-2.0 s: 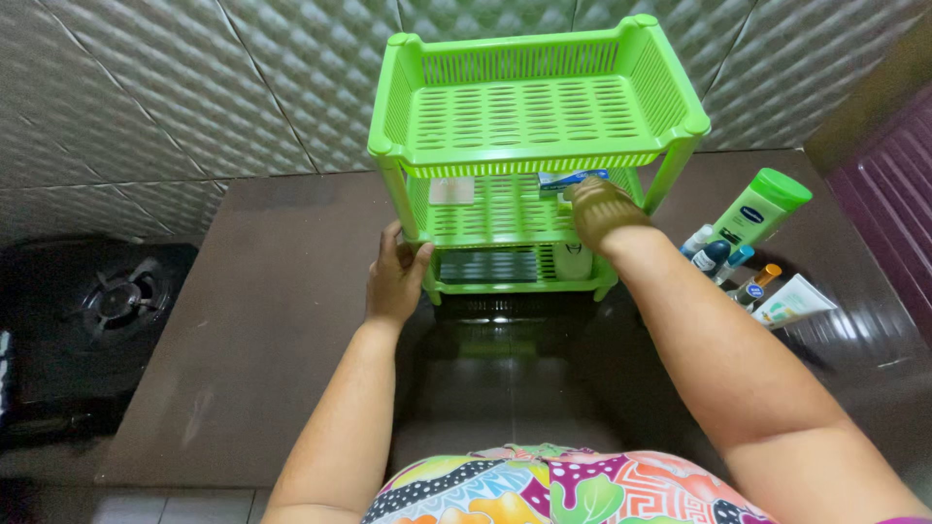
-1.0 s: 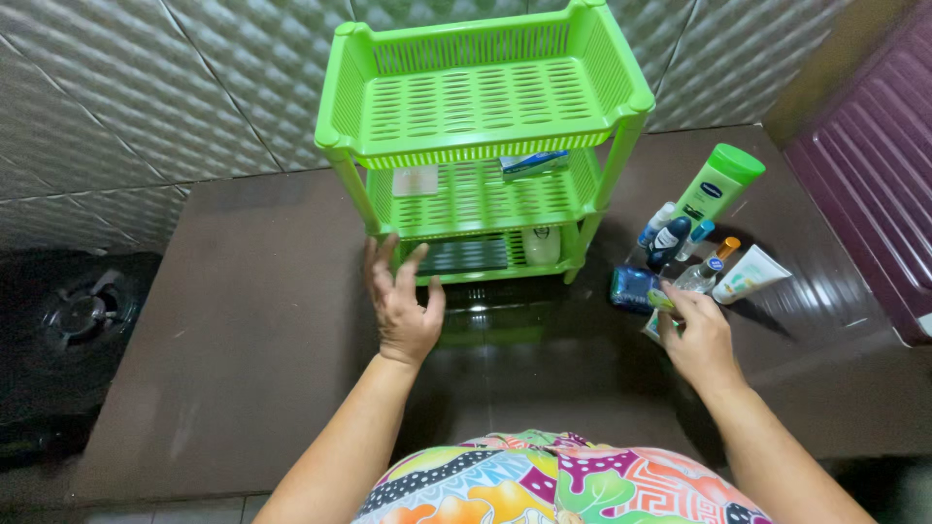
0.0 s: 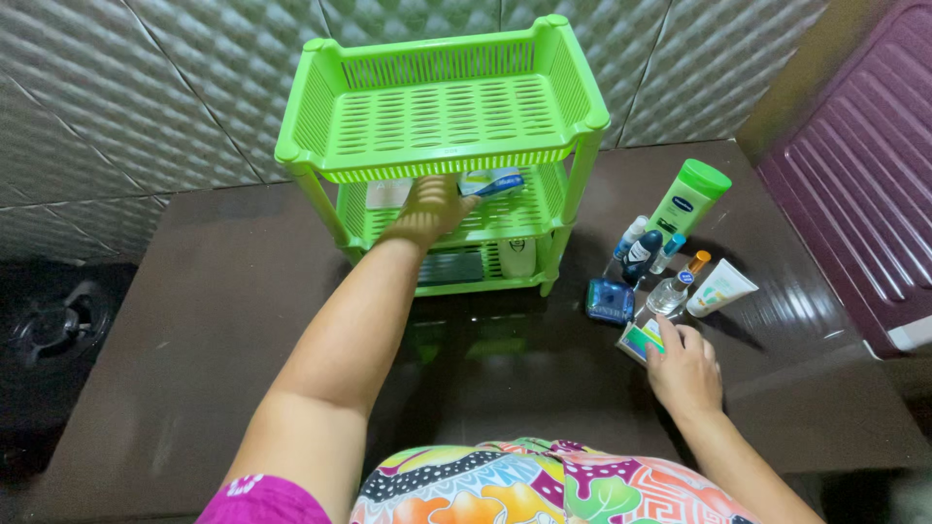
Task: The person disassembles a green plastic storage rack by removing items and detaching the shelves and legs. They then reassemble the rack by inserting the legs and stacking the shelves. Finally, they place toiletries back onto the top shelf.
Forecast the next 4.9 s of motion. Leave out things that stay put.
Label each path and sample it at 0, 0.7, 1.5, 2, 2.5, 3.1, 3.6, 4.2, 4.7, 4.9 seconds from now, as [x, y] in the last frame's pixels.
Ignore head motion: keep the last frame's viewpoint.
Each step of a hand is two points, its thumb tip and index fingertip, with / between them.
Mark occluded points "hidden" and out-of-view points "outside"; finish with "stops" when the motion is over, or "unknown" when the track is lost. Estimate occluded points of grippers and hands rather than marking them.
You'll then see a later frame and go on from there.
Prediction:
blue and white box: [491, 183] [541, 374] [729, 357] [717, 357] [735, 359] stops
pink square compact: [386, 194] [386, 194] [378, 204] [405, 197] [528, 297] [650, 331] [656, 337] [631, 318] [651, 330] [651, 330]
flat gray-blue case: [449, 266] [449, 266] [449, 266] [449, 266] [449, 266] [449, 266] [449, 266] [448, 258] [454, 252] [467, 255]
left hand: [477, 199]/[451, 199] [524, 393]/[526, 340] [411, 205]/[393, 187] [437, 199]/[415, 200] [534, 331]/[524, 286] [492, 340]/[488, 317] [451, 279]/[454, 261] [453, 283]/[441, 238] [457, 265]/[435, 232] [463, 282]/[461, 253]
right hand: [650, 348]/[661, 317] [544, 402]/[540, 351] [711, 368]/[735, 345] [707, 355]/[723, 339] [559, 313]/[551, 282] [667, 332]/[685, 304] [671, 337]/[687, 313] [634, 325]/[635, 302] [521, 306]/[514, 282] [502, 304]/[495, 263]

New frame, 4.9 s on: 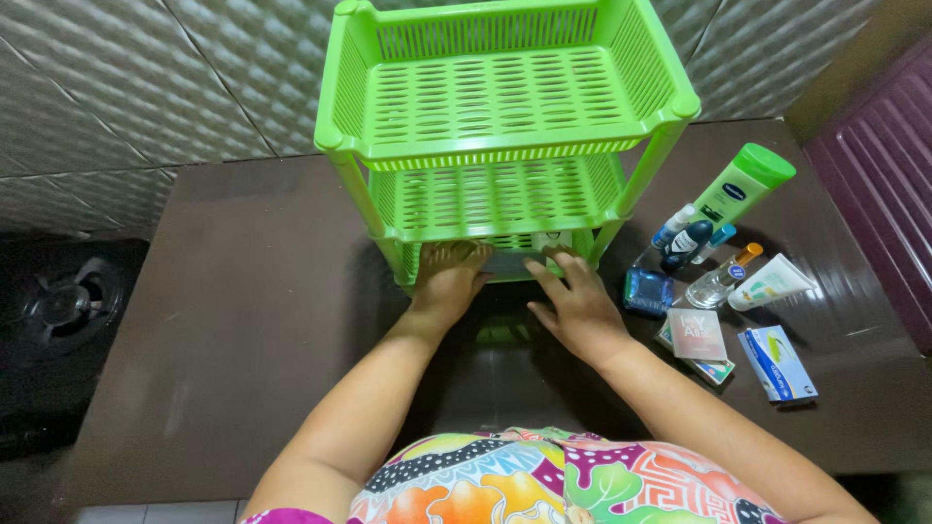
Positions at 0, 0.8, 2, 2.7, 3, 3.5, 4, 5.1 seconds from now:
flat gray-blue case: [507, 263] [758, 346] [812, 322] [843, 343] stops
pale green oval glasses case: [552, 243] [552, 243] [546, 257] [538, 257] [549, 297] [726, 329] [785, 335] [809, 373]
left hand: [490, 279]/[488, 248] [533, 332]/[530, 307] [555, 259]/[564, 228] [544, 257]/[523, 227] [563, 351]/[510, 274] [552, 332]/[553, 299] [481, 254]/[463, 230] [470, 217]/[451, 199]
right hand: [535, 307]/[530, 264] [715, 369]/[800, 346] [806, 340]/[831, 326] [576, 319]/[573, 293] [546, 319]/[569, 272] [705, 357]/[743, 307] [769, 364]/[798, 309] [721, 330]/[734, 299]

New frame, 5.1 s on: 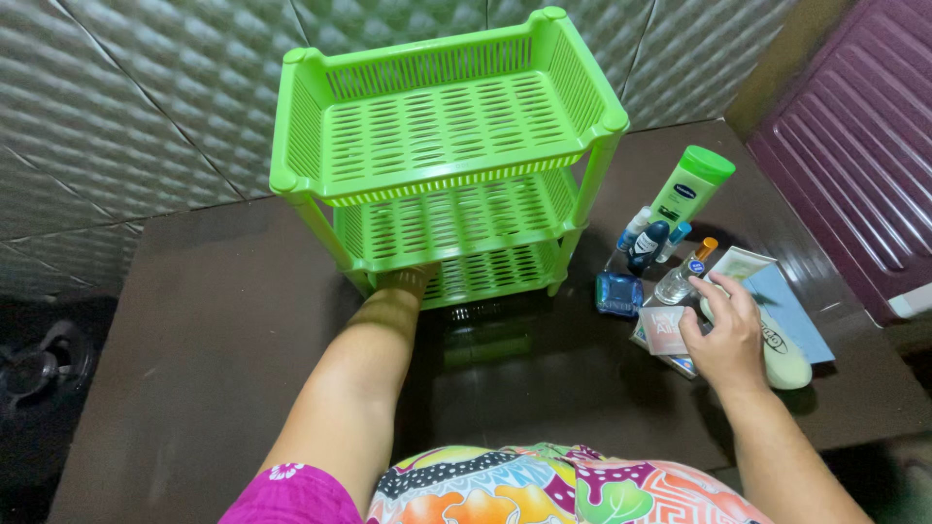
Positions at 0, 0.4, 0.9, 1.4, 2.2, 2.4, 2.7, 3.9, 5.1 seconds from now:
translucent rectangular glasses case: hidden [455, 263] [526, 360] [585, 322] [599, 323] stops
green slotted shelf tray: [444, 116] [444, 116] [444, 116] [444, 116] [444, 116] [444, 116] [452, 121] [462, 110] [472, 117]
left hand: [447, 230]/[428, 215] [468, 263]/[443, 232] [502, 383]/[517, 323] [512, 347]/[511, 297] [348, 220]/[302, 197] [344, 194]/[317, 175] [343, 186]/[325, 169] [333, 177]/[337, 184] [288, 114]/[306, 99]
right hand: [687, 311]/[694, 280] [632, 312]/[633, 279] [542, 386]/[525, 323] [587, 365]/[587, 319] [588, 357]/[597, 315] [573, 322]/[572, 285] [474, 242]/[453, 209] [635, 136]/[646, 106] [653, 45]/[616, 35]

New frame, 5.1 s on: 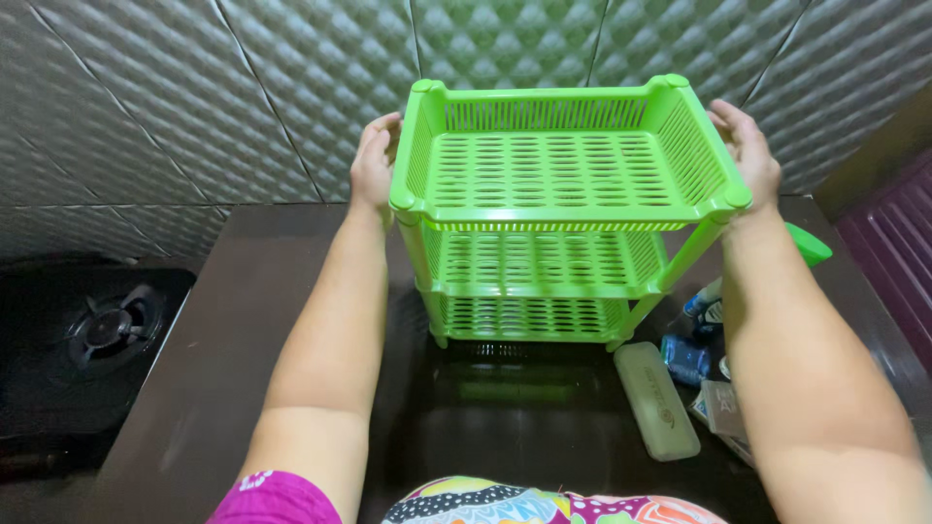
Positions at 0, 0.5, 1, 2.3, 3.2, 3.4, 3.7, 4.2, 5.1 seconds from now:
green slotted shelf tray: [556, 160] [559, 163] [562, 149] [527, 92] [325, 275] [344, 274] [351, 277] [343, 233] [343, 233]
green plastic tube leg: [689, 255] [689, 255] [689, 255] [689, 255] [562, 231] [557, 230] [559, 233] [455, 257] [350, 321]
left hand: [381, 130]/[400, 119] [415, 100]/[436, 88] [409, 81]/[437, 81] [320, 12]/[372, 24] [262, 327]/[237, 326] [277, 325]/[258, 320] [281, 329]/[275, 333] [430, 310]/[408, 245] [390, 319]/[378, 295]
right hand: [753, 118]/[713, 101] [683, 101]/[658, 104] [689, 84]/[664, 89] [694, 7]/[663, 12] [569, 244]/[578, 218] [574, 248]/[577, 225] [574, 249]/[578, 231] [491, 294]/[482, 256] [616, 245]/[619, 240]

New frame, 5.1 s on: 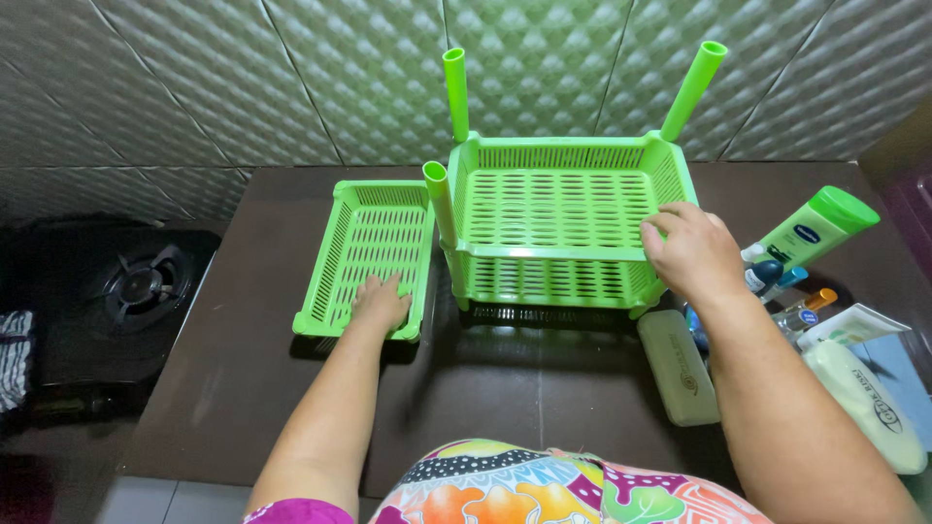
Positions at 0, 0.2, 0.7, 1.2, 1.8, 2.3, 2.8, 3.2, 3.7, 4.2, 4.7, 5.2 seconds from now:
green plastic tube leg: [441, 204] [441, 204] [443, 201] [410, 191] [395, 270] [397, 261] stops
green plastic tube leg: [457, 95] [457, 95] [457, 95] [457, 95] [457, 95] [457, 95] [451, 93] [449, 87] [457, 75] [444, 60] [361, 251] [351, 266]
green plastic tube leg: [692, 92] [692, 92] [692, 92] [692, 92] [692, 92] [692, 92] [692, 92] [693, 84] [716, 60] [444, 121] [373, 246] [367, 261]
left hand: [408, 298]/[395, 273] [406, 237]/[405, 226] [468, 236]/[446, 212] [449, 222]/[425, 210] [396, 292]/[380, 283] [457, 129]/[420, 98] [466, 131]/[449, 117] [466, 126]/[451, 114] [468, 107]/[453, 98] [475, 128]/[474, 120] [372, 271]/[355, 265] [405, 243]/[392, 231]
right hand: [648, 227]/[650, 221] [649, 229]/[650, 225] [650, 226]/[649, 223] [649, 228]/[649, 224] [651, 228]/[649, 224] [650, 227]/[651, 224] [666, 153]/[744, 97] [660, 127]/[679, 113] [669, 98]/[693, 98] [484, 192]/[486, 156] [665, 234]/[683, 206] [672, 259]/[695, 233]

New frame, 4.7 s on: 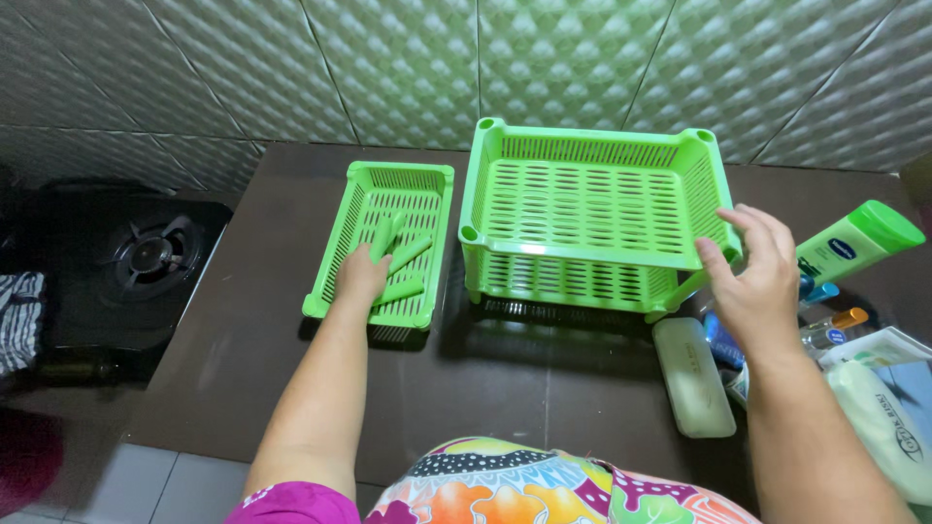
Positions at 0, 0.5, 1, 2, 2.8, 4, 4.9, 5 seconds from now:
green plastic tube leg: [392, 234] [386, 250] [379, 271] [379, 271] [379, 271] hidden hidden hidden
left hand: [389, 260]/[372, 252] [425, 234]/[413, 221] [479, 250]/[462, 230] [475, 255]/[459, 235] [491, 253]/[474, 239] [473, 130]/[497, 135] [450, 116]/[476, 133] [458, 107]/[465, 121]
right hand: [699, 243]/[719, 215] [701, 269]/[728, 244] [710, 261]/[722, 251] [740, 277]/[772, 248] [465, 255]/[466, 243] [461, 134]/[491, 125] [491, 128]/[494, 94] [568, 108]/[567, 78]

